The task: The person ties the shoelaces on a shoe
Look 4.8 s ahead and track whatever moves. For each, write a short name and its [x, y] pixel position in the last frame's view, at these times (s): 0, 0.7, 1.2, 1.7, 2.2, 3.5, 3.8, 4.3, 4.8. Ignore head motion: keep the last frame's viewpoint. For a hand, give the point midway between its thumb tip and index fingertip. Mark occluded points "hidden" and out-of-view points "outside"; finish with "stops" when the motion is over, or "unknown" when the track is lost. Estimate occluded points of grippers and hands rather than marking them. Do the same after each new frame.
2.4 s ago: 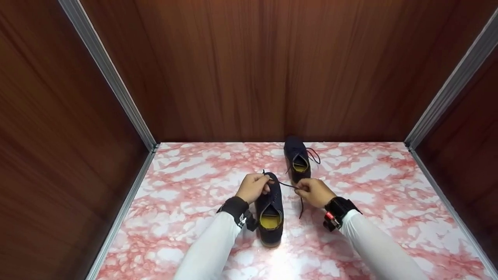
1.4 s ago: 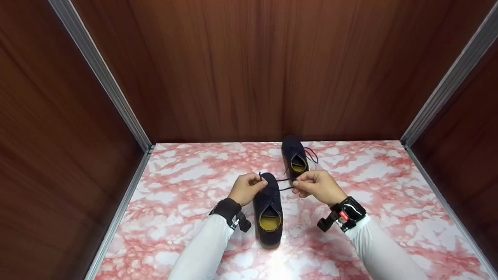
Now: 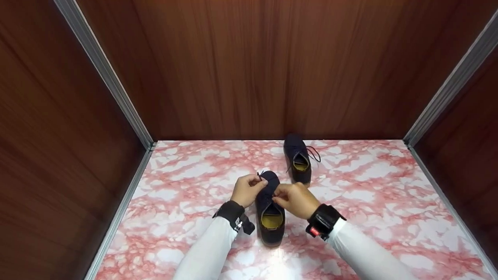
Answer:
left hand: [269, 180] [263, 192] [263, 193] [263, 193] [263, 192] [256, 174] [251, 173] [241, 180] [239, 189]
right hand: [278, 196] [288, 192] [285, 187] [282, 188] [284, 172] [305, 158] [309, 161] [320, 166] [328, 175]

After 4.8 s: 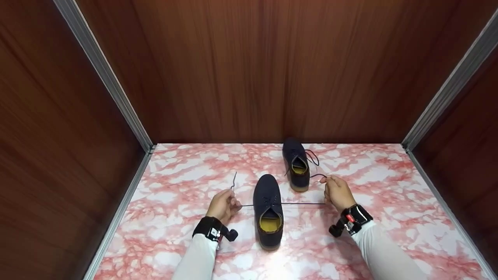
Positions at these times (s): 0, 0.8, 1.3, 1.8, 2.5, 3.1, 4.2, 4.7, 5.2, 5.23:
dark shoelace: [271, 204] [270, 205] [270, 204] [270, 203] [271, 202] [270, 202] [260, 196] [253, 199] stops
left hand: [237, 192] [239, 197] [240, 197] [246, 194] [253, 193] [253, 202] stops
right hand: [327, 178] [323, 182] [317, 183] [316, 183] [312, 183] [298, 175] [270, 186] [262, 207] stops

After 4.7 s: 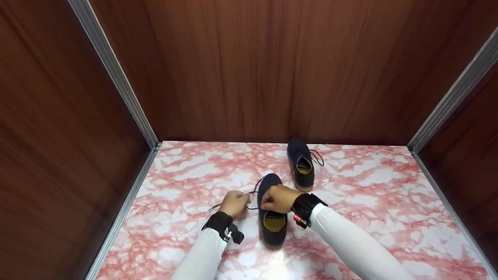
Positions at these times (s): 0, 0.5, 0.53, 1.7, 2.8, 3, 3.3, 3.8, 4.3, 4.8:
dark shoelace: [258, 198] [258, 198] [258, 198] [261, 193] [263, 194] [263, 195] [271, 198] [278, 204] stops
left hand: [253, 197] [256, 197] [256, 197] [248, 199] [248, 195] [252, 195] [264, 195] [275, 204] [267, 200] [275, 195]
right hand: [267, 206] [270, 204] [270, 203] [273, 194] [280, 184] stops

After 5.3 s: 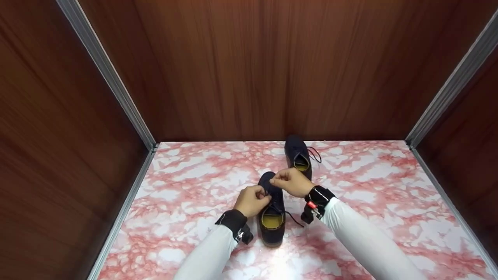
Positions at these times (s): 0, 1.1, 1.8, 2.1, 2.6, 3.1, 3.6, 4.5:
right hand: [277, 182] [280, 210] [284, 204] [285, 201] [282, 195] [276, 191] [277, 192] [281, 196]

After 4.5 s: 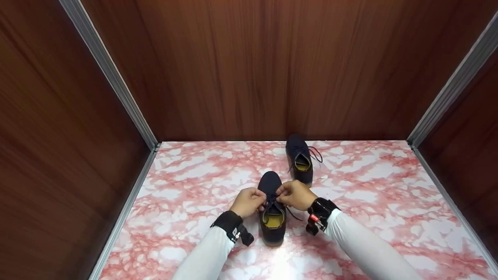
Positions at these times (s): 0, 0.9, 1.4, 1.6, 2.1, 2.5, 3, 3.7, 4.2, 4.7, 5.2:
left hand: [270, 195] [270, 195] [268, 192] [268, 192] [266, 191] [259, 191] [249, 193] [254, 197] [258, 195] [262, 194] [266, 196]
right hand: [282, 196] [281, 193] [276, 213] [276, 216] [283, 202] [292, 189] [306, 190] [296, 199] [296, 202] [309, 208] [301, 184]

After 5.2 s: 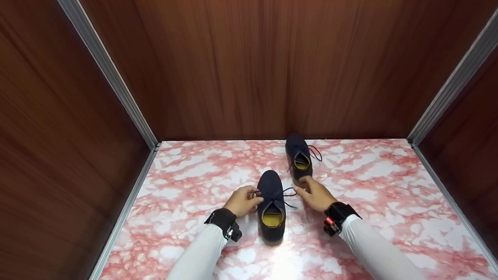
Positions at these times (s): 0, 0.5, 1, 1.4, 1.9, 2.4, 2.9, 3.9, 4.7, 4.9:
left hand: [266, 195] [263, 196] [254, 197] [249, 201] [250, 205] [251, 202] [253, 202] [255, 200] [257, 210] [261, 210]
right hand: [300, 183] [298, 191] [307, 188] [311, 193] [310, 196] [309, 196] [308, 195] [307, 191] [299, 203] [292, 210]

